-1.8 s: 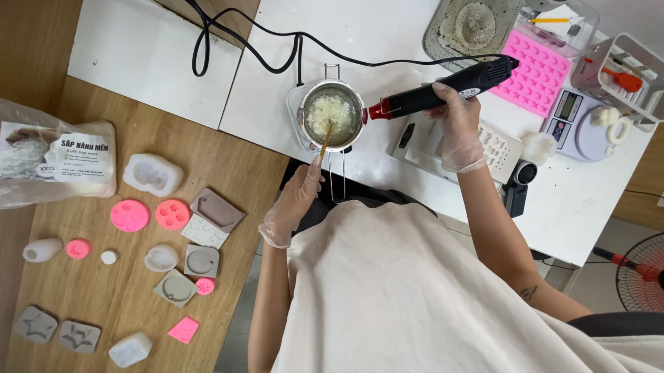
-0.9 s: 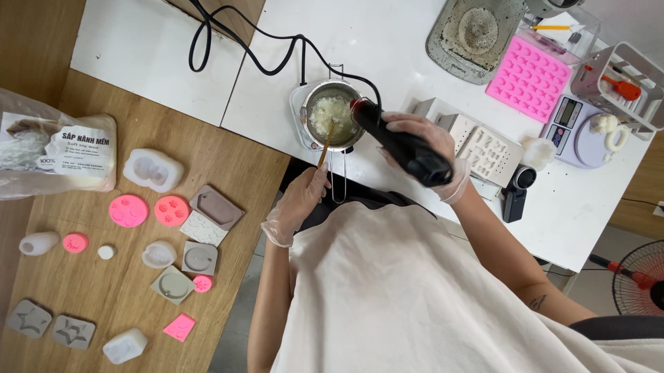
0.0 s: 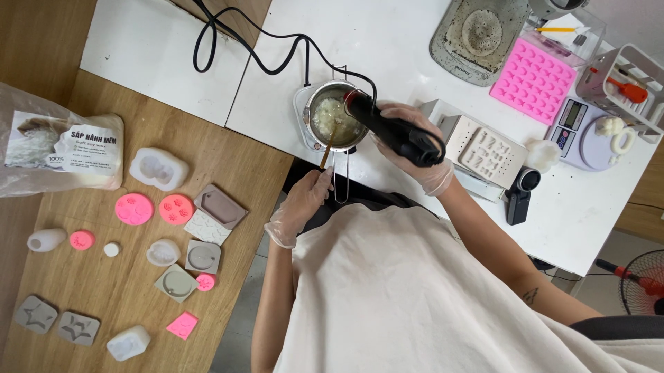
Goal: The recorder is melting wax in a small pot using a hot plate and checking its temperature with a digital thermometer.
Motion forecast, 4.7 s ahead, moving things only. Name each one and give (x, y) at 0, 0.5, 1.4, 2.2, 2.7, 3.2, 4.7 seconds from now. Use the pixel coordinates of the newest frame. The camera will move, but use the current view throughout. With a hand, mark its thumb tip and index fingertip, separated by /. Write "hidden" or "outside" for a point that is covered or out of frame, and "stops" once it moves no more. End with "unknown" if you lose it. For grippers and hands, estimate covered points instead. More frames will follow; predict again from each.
black heat gun with red nozzle: (392, 131) (390, 90) (378, 76) (364, 78) (362, 76) (359, 77) (375, 55)
left hand: (329, 167)/(330, 190) (322, 170)/(328, 192) (320, 168)/(326, 186) (321, 169)/(323, 190) (314, 174)/(315, 194) (307, 177)/(308, 197) (300, 178)/(303, 199)
right hand: (371, 137)/(382, 111) (371, 91)/(382, 80) (359, 99)/(375, 78) (353, 105)/(365, 84) (353, 104)/(364, 79) (350, 105)/(359, 80) (359, 79)/(375, 54)

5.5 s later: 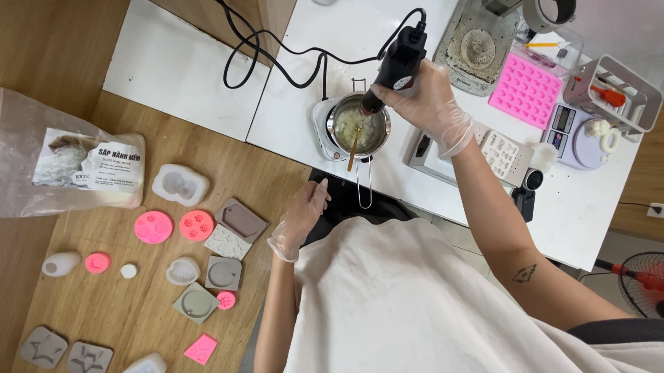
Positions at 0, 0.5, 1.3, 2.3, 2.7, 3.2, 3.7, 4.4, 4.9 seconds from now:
black heat gun with red nozzle: (395, 68) (408, 61) (419, 53) (200, 137) (185, 120) (197, 102) stops
gold stirring spoon: (354, 149) (354, 149) (354, 149) (358, 141) (361, 144) (373, 118) (374, 123) stops
left hand: (325, 182)/(325, 203) (425, 83)/(383, 26) (391, 119)/(383, 54) (199, 152)/(198, 129) (182, 138)/(180, 114) (311, 167)/(288, 190) (375, 180)/(367, 183) (355, 184)/(359, 191) (347, 183)/(338, 157)
right hand: (379, 89)/(392, 72) (383, 94)/(391, 85) (367, 79)/(384, 74) (349, 166)/(344, 154) (363, 151)/(360, 146) (392, 119)/(383, 119) (381, 117)/(379, 117) (388, 127)/(388, 133) (388, 114)/(382, 122)

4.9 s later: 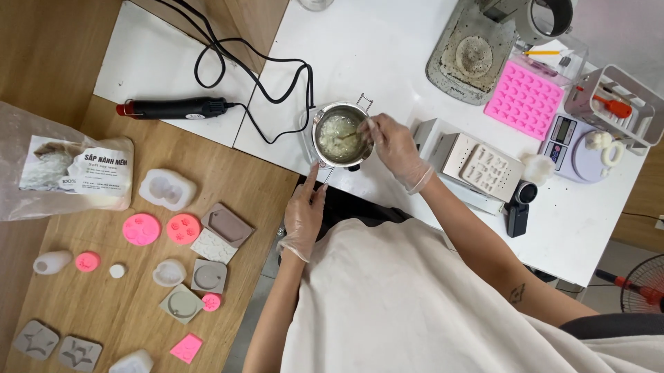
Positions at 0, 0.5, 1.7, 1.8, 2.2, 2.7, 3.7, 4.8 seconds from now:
gold stirring spoon: (354, 134) (364, 122) (367, 123) (360, 133) (357, 131) (363, 127) (360, 126) (382, 121)
left hand: (327, 188)/(318, 162) (327, 187)/(319, 161) (325, 187)/(317, 162) (326, 187)/(317, 161) (326, 186)/(319, 159) (326, 187)/(318, 162) (327, 186)/(319, 161) (335, 183)/(334, 194)
right hand: (368, 121)/(363, 129) (378, 110)/(373, 119) (385, 113)/(377, 122) (377, 118)/(371, 128) (369, 119)/(367, 128) (377, 115)/(376, 126) (371, 124)/(375, 130) (420, 106)/(401, 117)

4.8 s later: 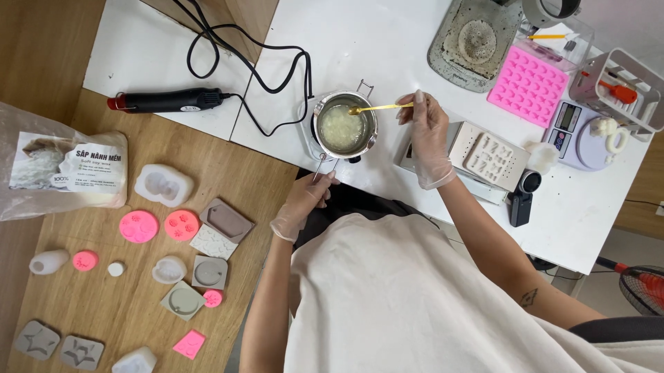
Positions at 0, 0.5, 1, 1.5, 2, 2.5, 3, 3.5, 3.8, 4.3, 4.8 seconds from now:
gold stirring spoon: (382, 108) (380, 127) (374, 133) (371, 135) (371, 135) (371, 120) (372, 112) (357, 115) (360, 106) (352, 103) (343, 119)
left hand: (334, 173)/(333, 185) (337, 175)/(330, 194) (334, 171)/(326, 192) (334, 170)/(325, 190) (334, 170)/(325, 191) (334, 167)/(325, 188) (330, 168)/(325, 187) (327, 168)/(316, 162) (323, 168)/(312, 147) stops
right hand: (420, 91)/(401, 103) (415, 105)/(398, 119) (406, 112)/(390, 127) (396, 114)/(383, 127) (398, 113)/(385, 126) (394, 118)/(386, 129) (398, 106)/(384, 114) (373, 99)/(370, 106) (366, 89)/(367, 100) (361, 89)/(363, 99) (351, 105)/(354, 116)

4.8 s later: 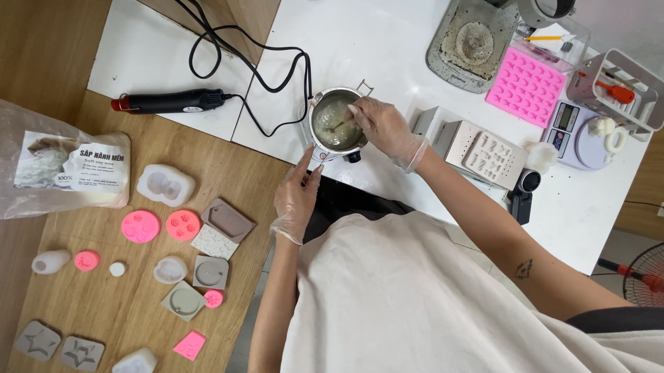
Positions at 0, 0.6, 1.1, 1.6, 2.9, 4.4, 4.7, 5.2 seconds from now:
gold stirring spoon: (343, 122) (364, 110) (367, 122) (372, 124) (373, 128) (358, 126) (366, 125) (355, 128)
small steel melting pot with wire handle: (339, 121) (347, 128) (347, 128) (347, 128) (347, 128) (350, 128) stops
left hand: (325, 170)/(314, 147) (323, 187)/(316, 182) (362, 163)/(356, 162) (366, 161)/(359, 161) (370, 160)/(358, 164) (321, 188)/(315, 163) (315, 185)/(312, 157) (315, 180)/(313, 152)
right hand: (351, 108)/(354, 119) (386, 95)/(381, 106) (386, 109)/(383, 118) (391, 110)/(386, 121) (391, 116)/(388, 127) (366, 111)/(366, 119) (370, 110)/(374, 112) (362, 121)/(360, 118)

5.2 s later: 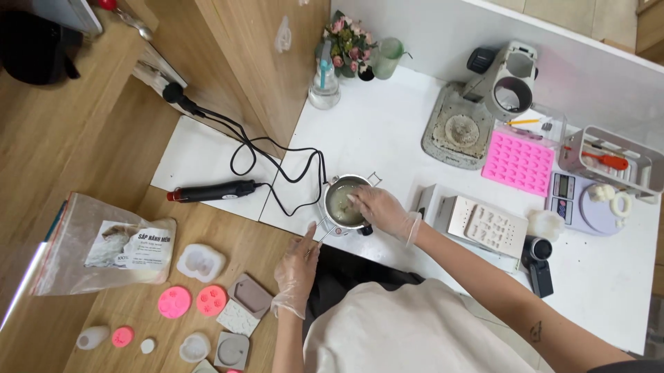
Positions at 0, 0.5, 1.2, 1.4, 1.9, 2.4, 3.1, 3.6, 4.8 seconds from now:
gold stirring spoon: (350, 205) (356, 202) (357, 190) (360, 192) (364, 193) (366, 190) (358, 204) (359, 202) (364, 192)
left hand: (317, 252)/(315, 226) (317, 252)/(312, 229) (319, 248)/(318, 223) (319, 243)/(316, 222) stops
right hand: (355, 199)/(354, 196) (353, 200)/(353, 194) (362, 183)/(362, 182) (368, 178)/(366, 181) (371, 183)/(370, 184) (367, 185)/(366, 187) (368, 187)/(366, 197) (366, 184)/(366, 189) (369, 180)/(369, 187)

